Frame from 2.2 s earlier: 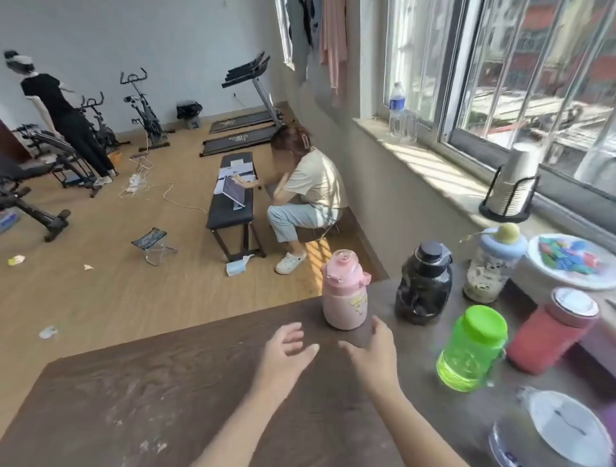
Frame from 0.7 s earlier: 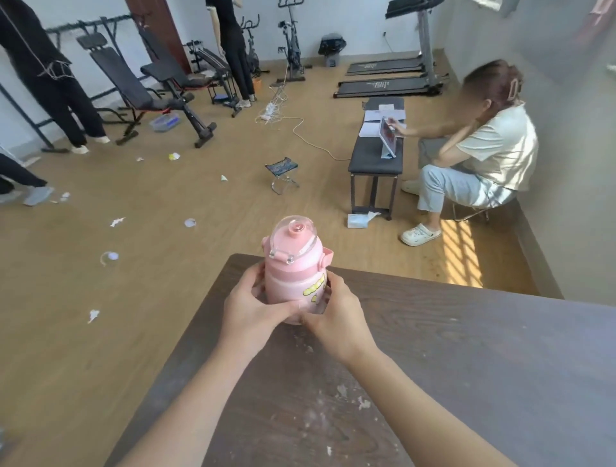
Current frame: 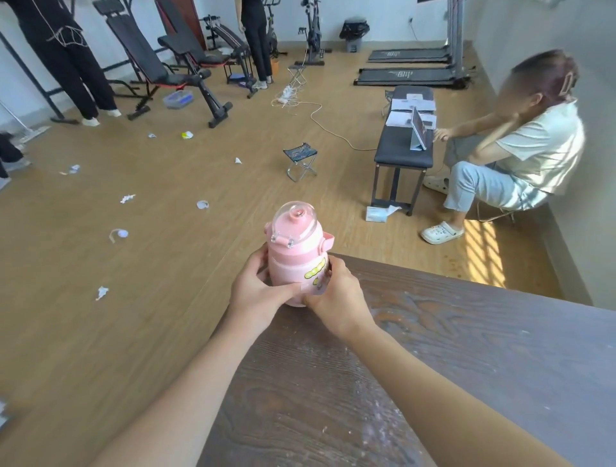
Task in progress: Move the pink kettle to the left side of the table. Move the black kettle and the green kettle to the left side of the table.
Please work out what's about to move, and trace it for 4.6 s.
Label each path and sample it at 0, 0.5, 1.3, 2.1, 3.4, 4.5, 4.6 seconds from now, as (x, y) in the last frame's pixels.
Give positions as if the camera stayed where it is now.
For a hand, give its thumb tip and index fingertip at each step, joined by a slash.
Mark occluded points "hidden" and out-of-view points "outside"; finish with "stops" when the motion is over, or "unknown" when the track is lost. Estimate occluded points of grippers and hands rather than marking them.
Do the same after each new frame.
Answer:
black kettle: outside outside outside outside (391, 351) (220, 403) (224, 402)
green kettle: outside outside outside outside (549, 374) (272, 303) (274, 304)
left hand: (303, 294)/(280, 252) (312, 297)/(283, 262) outside outside (392, 418)/(384, 412) outside outside
right hand: (294, 297)/(317, 267) (318, 300)/(343, 263) outside outside (479, 412)/(522, 420) (259, 361)/(287, 328) (260, 359)/(288, 329)

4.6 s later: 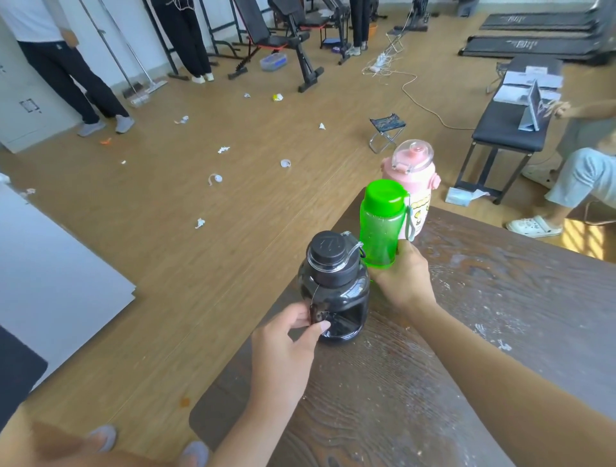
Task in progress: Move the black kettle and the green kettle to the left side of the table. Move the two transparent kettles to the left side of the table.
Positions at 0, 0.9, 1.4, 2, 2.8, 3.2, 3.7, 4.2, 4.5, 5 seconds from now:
black kettle: (334, 286) (339, 298) stops
transparent kettle with grey flip lid: outside outside outside outside outside outside (477, 398) (293, 392) (274, 397) (269, 392)
transparent kettle with white lid: hidden hidden hidden hidden hidden hidden outside (462, 358) (433, 345) (436, 333)
left hand: (325, 324)/(323, 313) (428, 383)/(428, 362) outside unknown
right hand: (362, 266)/(385, 251) (451, 312)/(468, 284) outside outside unknown

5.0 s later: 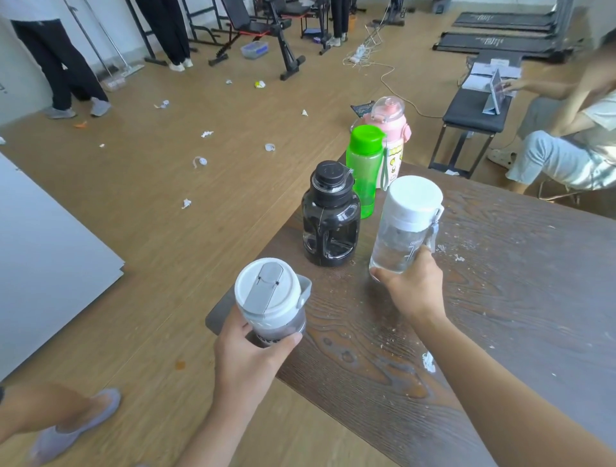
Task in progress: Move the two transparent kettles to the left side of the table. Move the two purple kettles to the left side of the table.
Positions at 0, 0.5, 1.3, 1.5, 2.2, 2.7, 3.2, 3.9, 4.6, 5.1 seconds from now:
transparent kettle with grey flip lid: (271, 301) (256, 308) stops
purple flask with steel cap: outside outside outside outside outside outside (535, 269) (373, 309) (360, 317) (357, 323)
translucent purple kettle: hidden hidden hidden hidden hidden hidden outside (439, 193) (432, 189) (429, 189)
left hand: (299, 342)/(275, 300) (307, 353)/(258, 331) outside outside outside outside (570, 321)/(547, 282) (399, 346)/(375, 313) (382, 357)/(357, 313) (381, 362)/(358, 323)
right hand: (373, 267)/(401, 248) (380, 279)/(407, 250) outside outside unknown

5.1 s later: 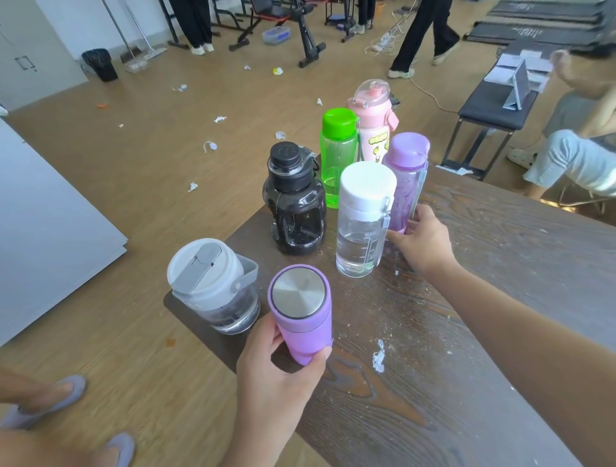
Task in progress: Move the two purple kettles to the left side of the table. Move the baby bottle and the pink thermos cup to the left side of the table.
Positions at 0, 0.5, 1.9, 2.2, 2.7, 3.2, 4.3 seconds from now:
translucent purple kettle: (405, 181) (398, 200) stops
baby bottle with blue and yellow top: outside outside outside outside outside outside (452, 133)
pink thermos cup: outside outside outside outside outside outside (513, 172)
left hand: (322, 355)/(301, 313) (340, 386)/(307, 380) outside outside outside outside (462, 167)/(429, 155)
right hand: (384, 230)/(406, 210) (411, 247)/(432, 222) outside outside outside outside (491, 205)/(512, 190)

